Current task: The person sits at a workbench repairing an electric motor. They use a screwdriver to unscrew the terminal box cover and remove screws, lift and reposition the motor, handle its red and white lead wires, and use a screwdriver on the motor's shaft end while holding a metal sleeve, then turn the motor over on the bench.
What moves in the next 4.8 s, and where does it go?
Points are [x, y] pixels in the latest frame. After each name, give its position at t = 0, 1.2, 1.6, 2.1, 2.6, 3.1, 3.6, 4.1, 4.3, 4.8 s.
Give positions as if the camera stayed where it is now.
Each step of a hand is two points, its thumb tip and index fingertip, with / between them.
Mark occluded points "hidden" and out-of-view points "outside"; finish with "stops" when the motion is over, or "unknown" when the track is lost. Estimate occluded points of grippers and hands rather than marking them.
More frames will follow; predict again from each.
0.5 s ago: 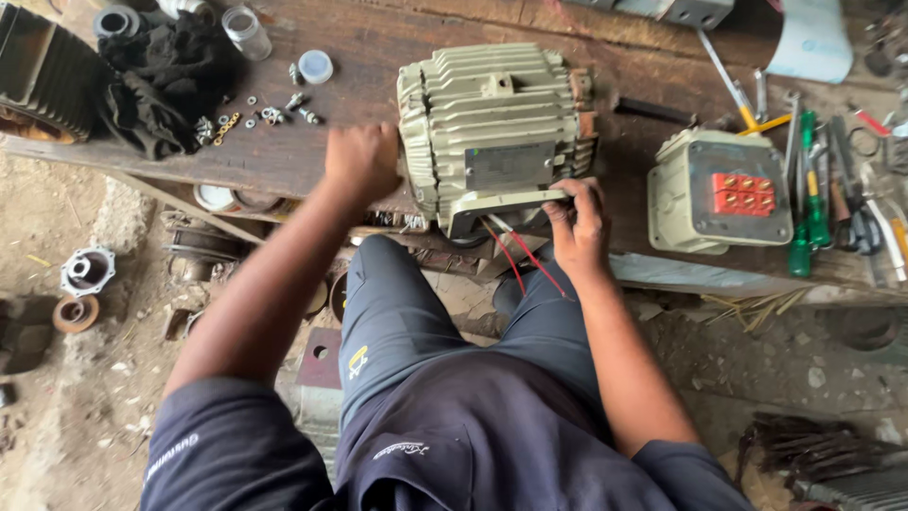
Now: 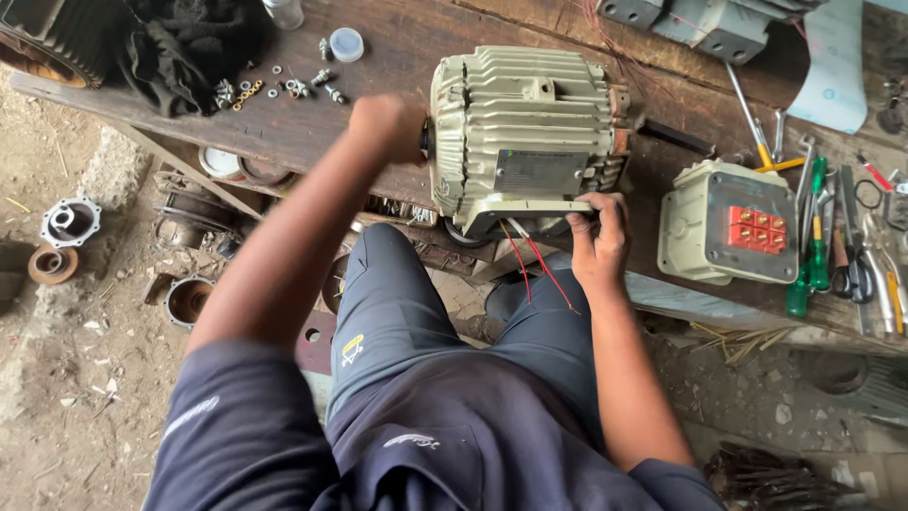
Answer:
pale green finned electric motor: [528, 136] [531, 133] [531, 136] [529, 133] [530, 134] [520, 138] [521, 145] [529, 133] [503, 143] [469, 134]
left hand: [416, 158]/[410, 144] [414, 156]/[408, 126] [417, 157]/[403, 152] [408, 137]/[411, 124] [415, 150]/[418, 127] [412, 142]/[411, 129] [420, 173]/[413, 158] [406, 135]/[402, 130] [408, 150]/[396, 142] [363, 151]/[350, 144]
right hand: [569, 209]/[580, 200] [575, 207]/[586, 200] [576, 209]/[587, 200] [575, 208]/[586, 200] [577, 206]/[587, 196] [565, 210]/[578, 196] [560, 213]/[576, 199] [568, 211]/[580, 200] [554, 224]/[564, 208] [532, 221]/[554, 204]

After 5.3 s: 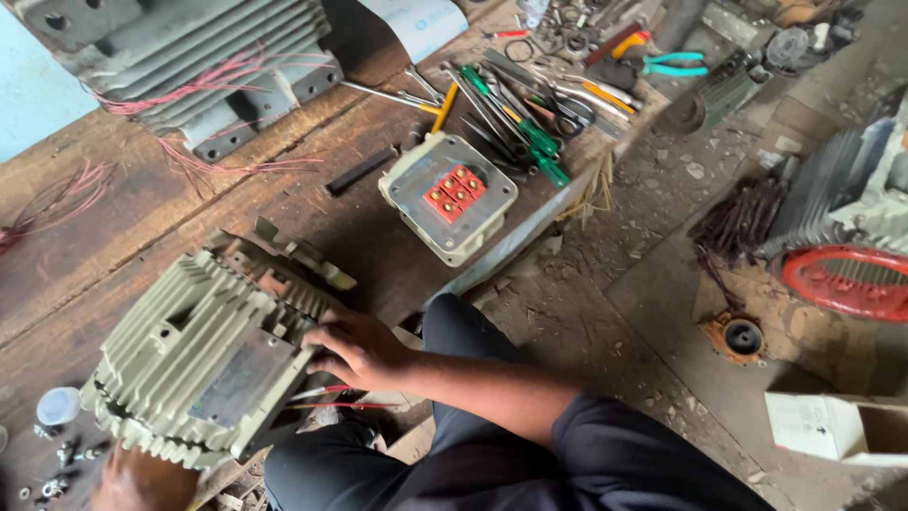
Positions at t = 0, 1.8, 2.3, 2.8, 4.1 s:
pale green finned electric motor: [210, 352] [223, 324] [231, 322] [239, 323] [234, 330]
right hand: [310, 368]/[309, 342] [309, 369]/[306, 341] [306, 368]/[302, 340] [300, 371]/[293, 344] [336, 340]/[334, 314]

